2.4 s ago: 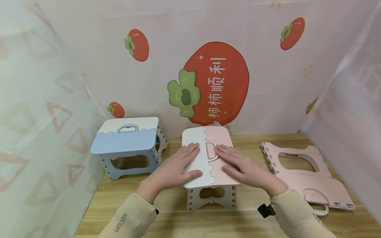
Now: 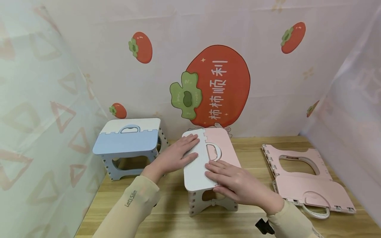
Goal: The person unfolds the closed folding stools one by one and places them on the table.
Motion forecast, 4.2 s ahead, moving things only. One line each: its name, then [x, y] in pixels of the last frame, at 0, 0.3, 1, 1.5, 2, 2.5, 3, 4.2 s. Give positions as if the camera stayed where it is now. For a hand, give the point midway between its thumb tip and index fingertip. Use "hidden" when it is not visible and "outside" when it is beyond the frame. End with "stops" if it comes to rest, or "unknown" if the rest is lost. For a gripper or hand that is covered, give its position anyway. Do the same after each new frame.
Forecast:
pink and white folding stool: [211, 168] [212, 168] [212, 166] [210, 164] [210, 163] [208, 160] [206, 158] [202, 150]
right hand: [207, 183] [210, 182] [220, 175] [226, 170] [229, 166] [221, 171] [221, 168] [223, 154]

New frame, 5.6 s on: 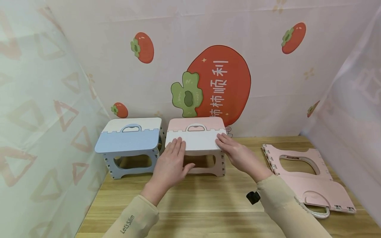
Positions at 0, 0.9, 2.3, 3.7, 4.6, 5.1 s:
right hand: [217, 147] [211, 144] [210, 143] [253, 159] [276, 184] [276, 186]

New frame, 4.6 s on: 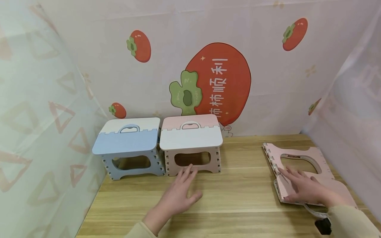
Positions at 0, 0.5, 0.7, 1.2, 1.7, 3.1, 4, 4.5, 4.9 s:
pink and white folding stool: [308, 177] [308, 179] [307, 179] [300, 184] [294, 186] [280, 193] [276, 195] [273, 195] [272, 194]
left hand: [197, 181] [202, 193] [205, 196] [215, 202] [224, 211] [245, 216] [244, 210] [238, 206] [235, 204]
right hand: [278, 184] [278, 186] [275, 185] [266, 187] [261, 190] [247, 187] [251, 190] [270, 196] [282, 205]

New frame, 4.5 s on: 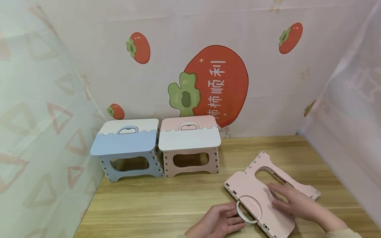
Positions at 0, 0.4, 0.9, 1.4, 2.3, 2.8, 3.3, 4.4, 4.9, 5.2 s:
pink and white folding stool: [271, 194] [269, 193] [269, 191] [269, 190] [266, 185] [263, 182] [262, 180] [257, 175] stops
left hand: [236, 206] [233, 203] [232, 199] [232, 195] [230, 182] [229, 176] [229, 173] [230, 162] [231, 159] [231, 158]
right hand: [268, 195] [279, 204] [287, 207] [287, 206] [285, 204] [281, 202] [279, 200] [272, 199] stops

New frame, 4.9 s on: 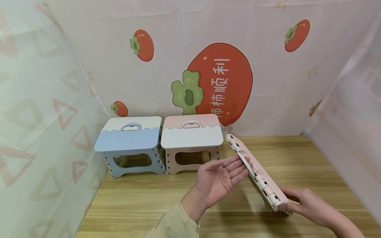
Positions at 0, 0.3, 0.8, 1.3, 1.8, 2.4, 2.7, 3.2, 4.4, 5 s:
left hand: [233, 159] [233, 157] [233, 154] [234, 153] [236, 151] [236, 149] [237, 149] [238, 147] [240, 144] [242, 149]
right hand: [275, 199] [275, 198] [273, 197] [273, 199] [272, 201] [271, 203] [270, 202] [269, 202] [261, 200] [258, 199]

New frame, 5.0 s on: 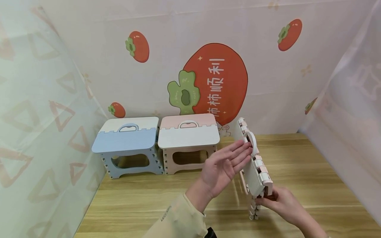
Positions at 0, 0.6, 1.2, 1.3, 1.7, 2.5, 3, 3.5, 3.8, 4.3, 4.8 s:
left hand: [237, 146] [241, 172] [250, 198] [250, 199] [253, 199] [253, 199] [252, 199] [250, 199] stops
right hand: [254, 196] [256, 198] [256, 198] [256, 198] [256, 198] [257, 200] [258, 199] [258, 200] [259, 199] [262, 199] [264, 200]

